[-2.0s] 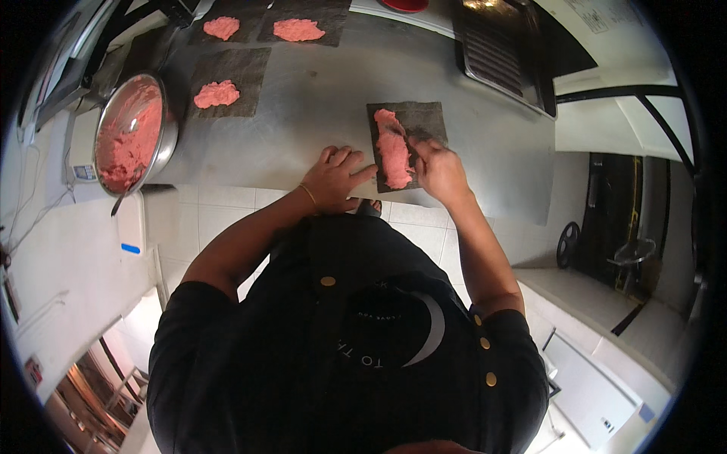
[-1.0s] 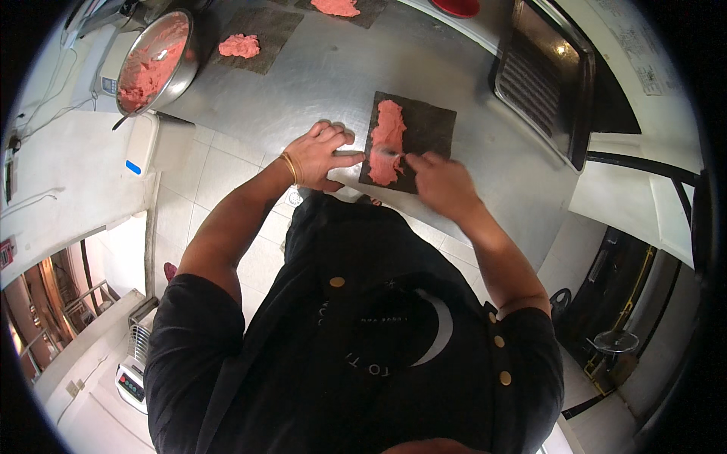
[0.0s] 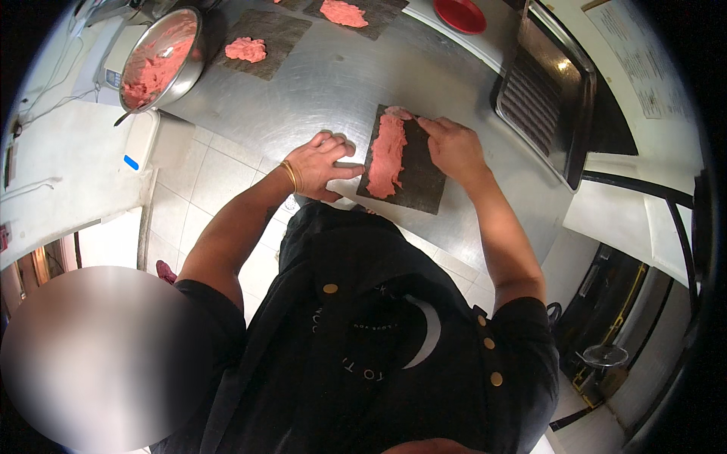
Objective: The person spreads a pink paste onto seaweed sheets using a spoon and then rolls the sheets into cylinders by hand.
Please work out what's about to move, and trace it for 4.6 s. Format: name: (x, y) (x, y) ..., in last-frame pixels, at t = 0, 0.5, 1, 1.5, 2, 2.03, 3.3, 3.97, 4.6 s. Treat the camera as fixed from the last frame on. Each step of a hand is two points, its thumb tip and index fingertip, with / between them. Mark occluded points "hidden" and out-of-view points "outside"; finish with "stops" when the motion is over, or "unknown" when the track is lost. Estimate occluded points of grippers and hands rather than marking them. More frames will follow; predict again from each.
metal spoon: (411, 117) (427, 164) (388, 184) (392, 190) (384, 210) (385, 215) (412, 169) (417, 174) (411, 181)
right hand: (432, 134)/(419, 119) (433, 195)/(434, 176) (384, 213)/(394, 194) (397, 212)/(400, 201) (388, 230)/(390, 219) (389, 232)/(391, 220) (428, 183)/(421, 175) (434, 185)/(428, 180) (429, 191)/(421, 185)

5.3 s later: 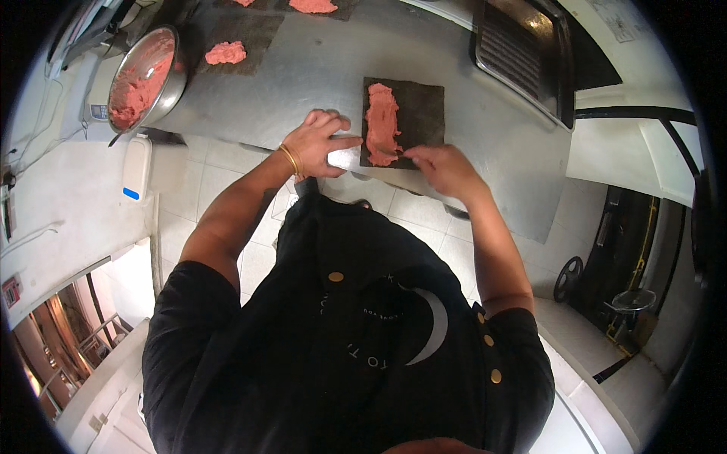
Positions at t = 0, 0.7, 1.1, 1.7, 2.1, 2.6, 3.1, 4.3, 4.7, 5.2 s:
metal spoon: (396, 152) (390, 166) (374, 172) (383, 172) (405, 174) (416, 160) (400, 113) (426, 107) (412, 109) (417, 98)
left hand: (336, 169)/(359, 142) (340, 170)/(359, 142) (345, 173)/(361, 134) (345, 168)/(360, 124) (345, 171)/(362, 139) (347, 173)/(367, 149) (336, 168)/(357, 147) (362, 165)/(376, 143) (395, 189)/(405, 175) (398, 191)/(406, 175)
right hand: (415, 160)/(408, 155) (397, 184)/(394, 172) (387, 189)/(386, 180) (384, 186)/(383, 176) (411, 199)/(412, 183) (431, 182)/(429, 174) (422, 118)/(415, 114) (442, 122)/(437, 111) (430, 123)/(423, 115) (438, 112)/(431, 103)

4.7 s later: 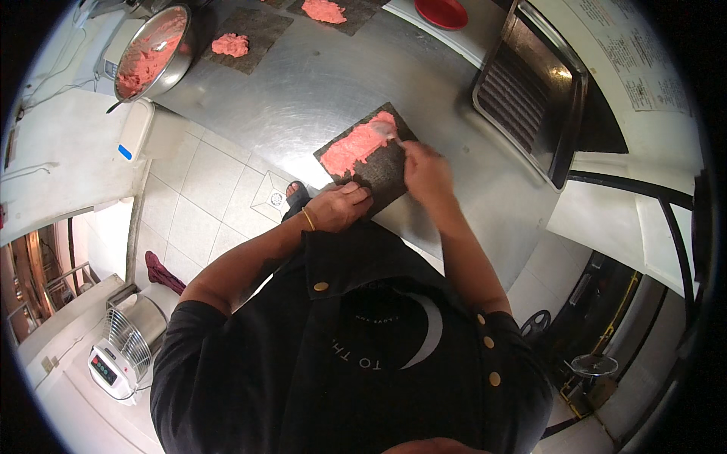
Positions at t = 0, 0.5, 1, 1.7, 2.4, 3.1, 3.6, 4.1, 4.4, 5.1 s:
metal spoon: (393, 137) (401, 127) (419, 123) (411, 129) (363, 163) (405, 140) (364, 158) (408, 138) (397, 137) (380, 142)
right hand: (408, 155)/(403, 145) (418, 145)/(414, 134) (428, 142)/(424, 132) (422, 151)/(415, 140) (386, 167)/(375, 159) (429, 152)/(421, 142) (384, 176)/(383, 172) (414, 160)/(411, 153) (414, 155)/(412, 151) (393, 176)/(391, 159)

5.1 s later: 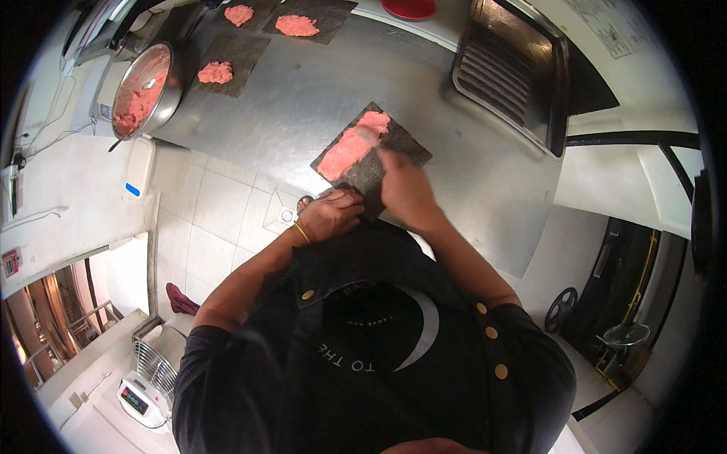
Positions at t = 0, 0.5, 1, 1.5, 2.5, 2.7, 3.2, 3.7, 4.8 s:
metal spoon: (373, 142) (385, 138) (364, 171) (412, 155) (386, 152) (374, 140) (366, 158) (358, 145) (368, 172)
seaweed sheet with pink paste: (370, 160) (370, 160) (360, 171) (364, 169) (337, 167) (320, 150) (312, 146) stops
left hand: (355, 222)/(363, 209) (354, 221)/(364, 208) (344, 217)/(350, 202) (346, 214)/(349, 200) (307, 176)/(299, 160) (293, 147)/(289, 125) (298, 152)/(294, 130) unknown
right hand: (390, 172)/(386, 157) (407, 163)/(399, 145) (389, 184)/(383, 176) (430, 180)/(421, 165) (407, 164)/(402, 155) (392, 147)/(387, 141) (384, 157)/(379, 156) (374, 145)/(373, 145) (383, 170)/(381, 169)

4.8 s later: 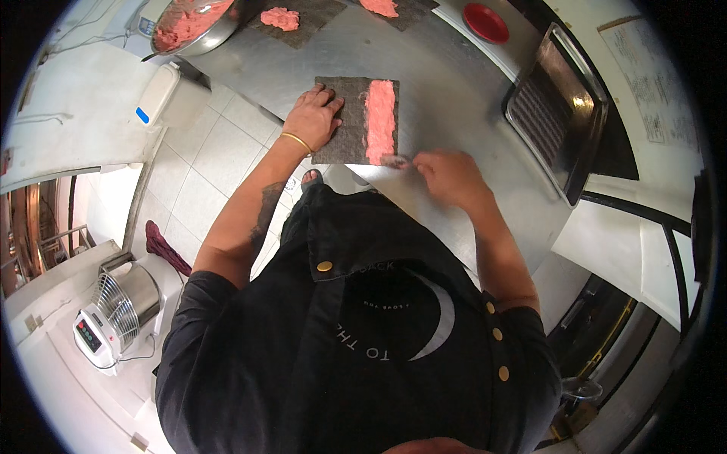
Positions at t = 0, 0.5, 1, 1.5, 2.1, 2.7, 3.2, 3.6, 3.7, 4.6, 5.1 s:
metal spoon: (406, 162) (396, 146) (391, 132) (404, 156) (404, 126) (398, 163) (403, 151) (396, 155) (396, 171) (414, 183) (405, 168)
left hand: (336, 121)/(341, 98) (343, 127)/(349, 104) (344, 127)/(349, 104) (345, 127)/(350, 104) (343, 127)/(349, 103) (342, 127)/(348, 104) (342, 125)/(348, 103) (344, 125)/(349, 104) (344, 129)/(350, 104) (348, 151)/(355, 124) (340, 150)/(347, 122)
right hand: (421, 166)/(418, 164) (414, 152)/(415, 153) (413, 132)/(414, 134) (421, 149)/(421, 150) (421, 124)/(421, 126) (416, 163)/(413, 165) (420, 159)/(416, 159) (416, 165)/(411, 164) (418, 174)/(414, 172) (427, 200)/(424, 188) (421, 182)/(419, 175)

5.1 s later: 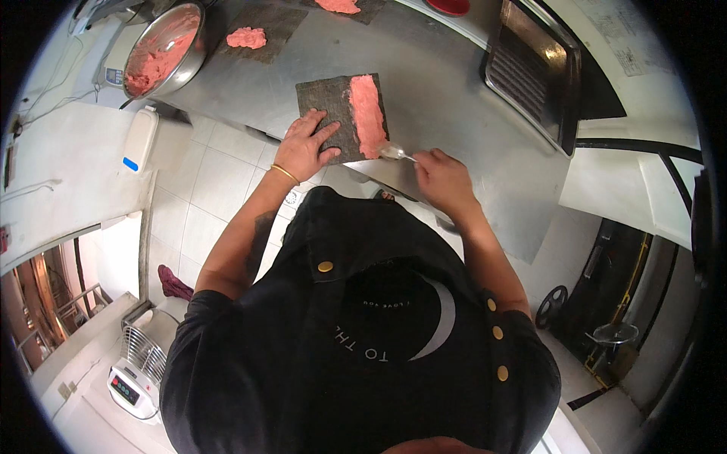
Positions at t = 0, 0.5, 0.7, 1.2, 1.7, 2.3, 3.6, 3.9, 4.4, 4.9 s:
metal spoon: (403, 155) (399, 161) (411, 138) (397, 121) (407, 152) (396, 159) (398, 154) (413, 154) (398, 147) (398, 114)
left hand: (336, 152)/(337, 124) (337, 151)/(338, 122) (341, 147)/(341, 115) (342, 143)/(343, 110) (341, 143)/(342, 110) (342, 144)/(343, 110) (341, 144)/(343, 111) (341, 144)/(342, 110) (341, 144)/(342, 110) (340, 151)/(335, 121)
right hand: (422, 165)/(418, 159) (417, 165)/(419, 163) (428, 149)/(421, 139) (416, 133)/(405, 123) (429, 167)/(418, 157) (421, 174)/(409, 163) (425, 164)/(412, 154) (438, 167)/(426, 155) (426, 149)/(414, 142) (421, 123)/(410, 117)

